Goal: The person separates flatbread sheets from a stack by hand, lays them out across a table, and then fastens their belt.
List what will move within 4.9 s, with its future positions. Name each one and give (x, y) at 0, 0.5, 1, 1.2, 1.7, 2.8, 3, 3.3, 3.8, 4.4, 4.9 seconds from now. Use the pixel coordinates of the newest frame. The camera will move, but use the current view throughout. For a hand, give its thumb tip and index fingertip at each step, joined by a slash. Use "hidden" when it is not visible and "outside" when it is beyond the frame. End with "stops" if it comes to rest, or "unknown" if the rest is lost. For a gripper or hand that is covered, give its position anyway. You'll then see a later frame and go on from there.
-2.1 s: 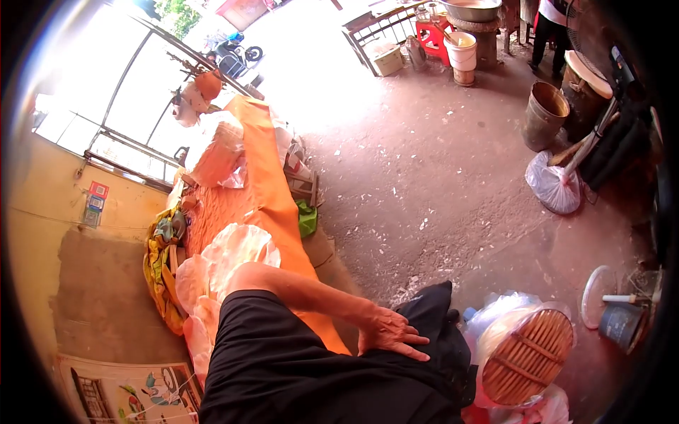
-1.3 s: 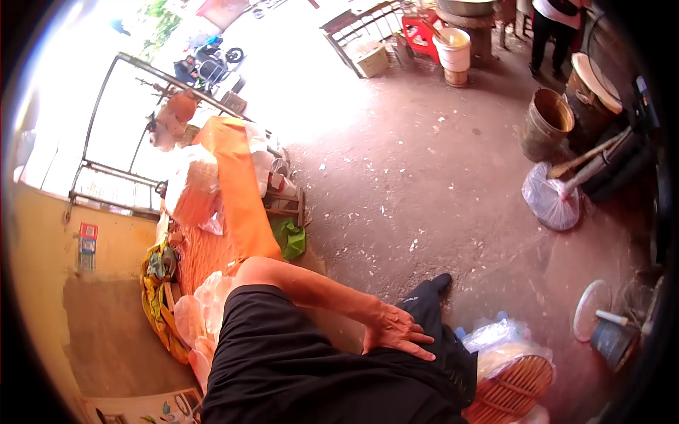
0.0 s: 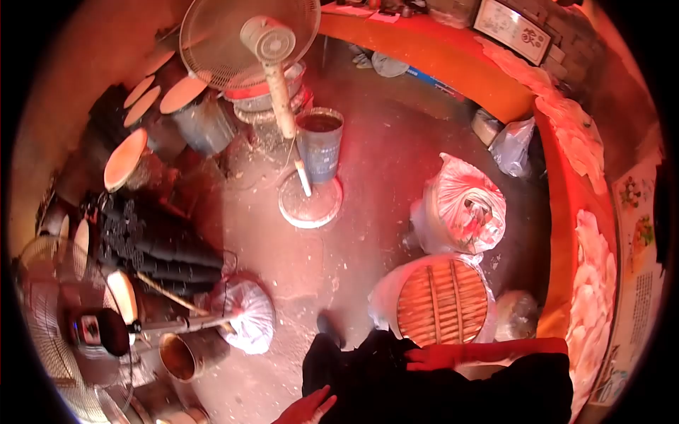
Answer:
left hand: (321, 413)/(334, 395) (301, 326)/(323, 302) (348, 182)/(376, 166) (357, 154)/(378, 134) (381, 83)/(389, 75) (384, 37)/(389, 36) (382, 35)/(386, 34) (382, 32)/(384, 31) (393, 27)/(392, 28) (421, 36)/(412, 37) (458, 47)/(441, 45)
right hand: (424, 370)/(404, 367) (413, 319)/(397, 299) (447, 211)/(434, 200) (447, 182)/(437, 174) (446, 102)/(440, 102) (432, 42)/(425, 40) (427, 37)/(420, 35) (422, 32)/(414, 29) (419, 25)/(411, 23) (420, 27)/(413, 26) (426, 34)/(426, 35)

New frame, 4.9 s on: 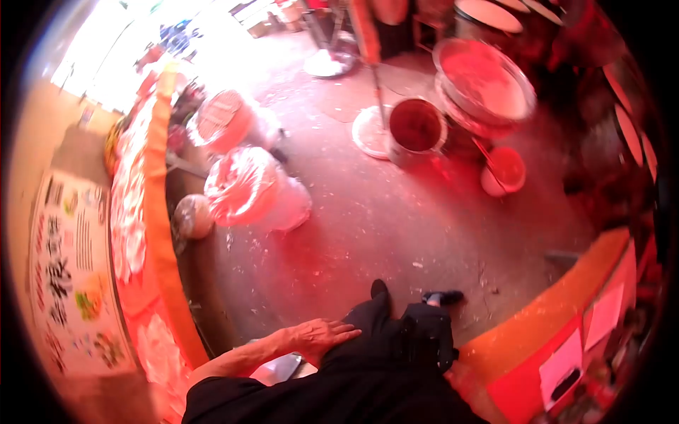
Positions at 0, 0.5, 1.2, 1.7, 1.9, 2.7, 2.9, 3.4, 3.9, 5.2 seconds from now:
left hand: (325, 361)/(361, 330) (298, 378)/(308, 340) (330, 384)/(318, 346) (332, 401)/(305, 371) (315, 404)/(287, 376) (257, 368)/(244, 343) (244, 353)/(232, 329) (209, 321)/(209, 304) (191, 314)/(196, 302) (201, 325)/(202, 305)
right hand: (442, 375)/(438, 369) (418, 347)/(408, 342) (415, 299)/(402, 300) (362, 313)/(352, 316) (343, 321)/(334, 322) (292, 298)/(276, 298) (282, 278)/(261, 280) (262, 271)/(246, 270) (247, 290)/(231, 282) (246, 289)/(235, 280)

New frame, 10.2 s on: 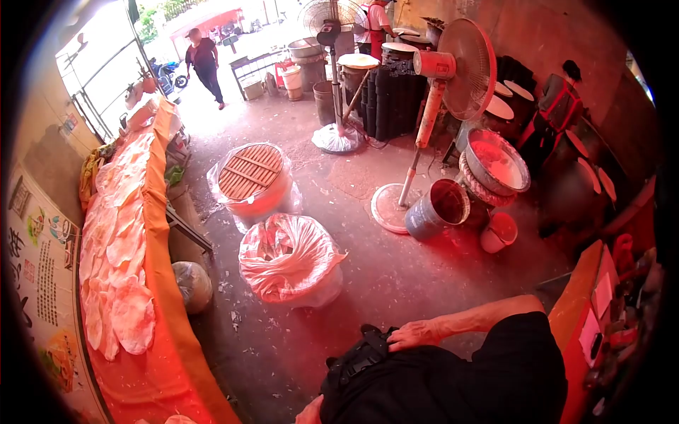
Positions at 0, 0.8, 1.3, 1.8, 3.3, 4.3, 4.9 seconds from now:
left hand: (327, 410)/(322, 393) (325, 411)/(325, 396) (324, 411)/(324, 397) (326, 412)/(324, 396) outside/(322, 398) stops

